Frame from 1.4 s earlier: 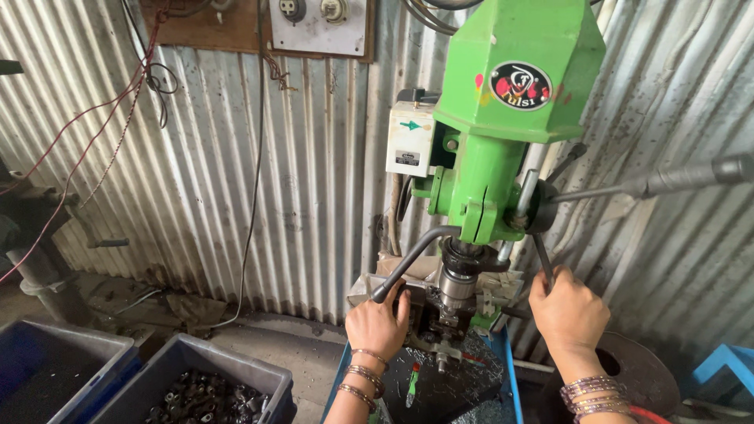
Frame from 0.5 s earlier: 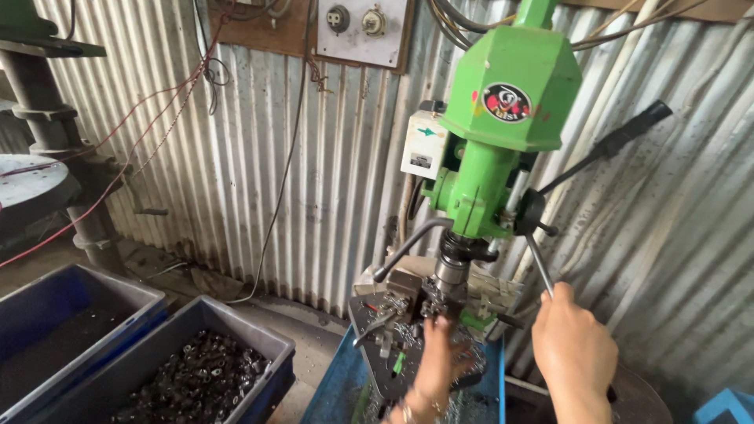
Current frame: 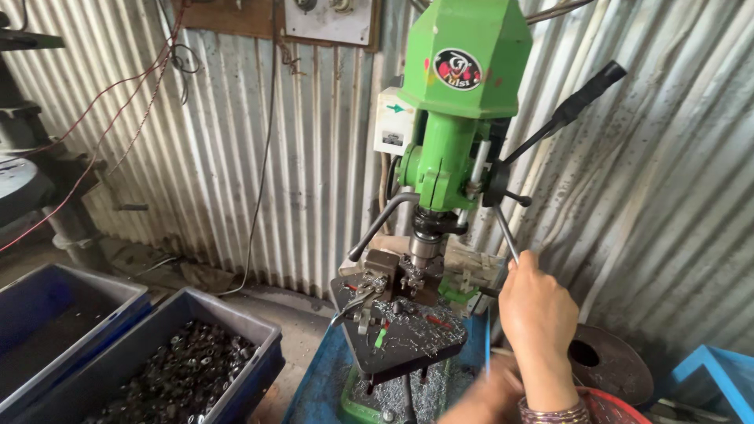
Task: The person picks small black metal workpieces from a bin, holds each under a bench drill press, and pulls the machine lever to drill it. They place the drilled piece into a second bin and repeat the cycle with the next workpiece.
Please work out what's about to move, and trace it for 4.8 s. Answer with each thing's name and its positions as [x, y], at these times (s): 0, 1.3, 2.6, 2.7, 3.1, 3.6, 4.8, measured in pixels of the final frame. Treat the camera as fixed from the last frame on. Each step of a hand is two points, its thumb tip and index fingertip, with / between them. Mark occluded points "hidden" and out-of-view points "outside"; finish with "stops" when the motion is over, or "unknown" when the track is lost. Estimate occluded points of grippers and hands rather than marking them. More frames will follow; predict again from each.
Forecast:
small black metal workpiece: hidden hidden [475, 350] [471, 352] [454, 360] hidden hidden
left hand: [493, 326]/[482, 329] [397, 330]/[390, 316] [477, 357]/[466, 342] [452, 354]/[441, 339] [462, 362]/[455, 347] [412, 297]/[401, 287] [378, 259]/[359, 239]

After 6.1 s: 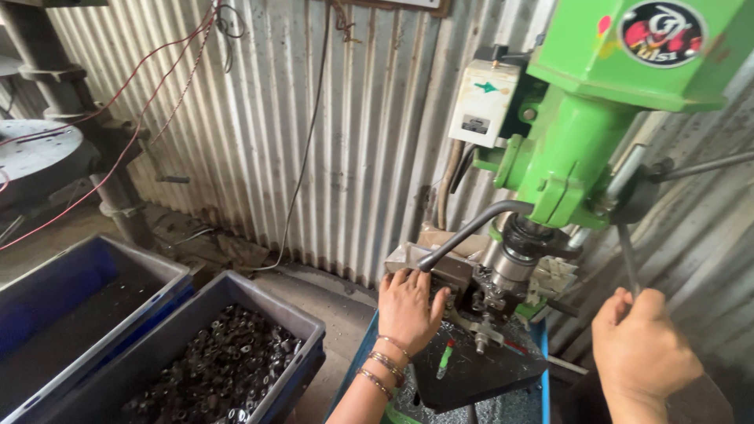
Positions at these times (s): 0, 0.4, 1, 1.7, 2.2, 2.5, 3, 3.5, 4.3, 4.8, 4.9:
three-spoke drill press feed lever: [636, 196] [637, 196] [640, 194] [626, 206] [629, 204] [631, 202] [635, 199] [629, 199] [628, 201] [653, 207] [653, 204]
left hand: [447, 290]/[424, 276] [442, 290]/[422, 275] [439, 292]/[419, 268] [436, 292]/[418, 266] [432, 292]/[418, 264] [429, 292]/[417, 265] [426, 293]/[413, 267] [425, 292]/[413, 265] [444, 325]/[417, 309] [494, 317]/[513, 331] [486, 309]/[503, 306]
right hand: [628, 305]/[637, 333] [629, 310]/[634, 333] [625, 304]/[633, 329] [621, 279]/[621, 288] unknown

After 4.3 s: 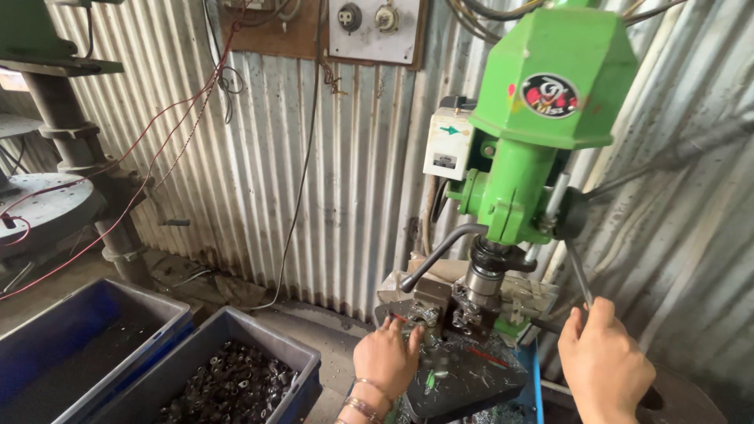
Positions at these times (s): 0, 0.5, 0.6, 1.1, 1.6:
left hand: [419, 329]/[397, 319] [459, 317]/[481, 333] [450, 310]/[469, 310] [477, 371]/[493, 361] outside
right hand: [576, 312]/[597, 319] [659, 241]/[684, 238] [666, 206]/[684, 203] [672, 330]/[692, 322] outside

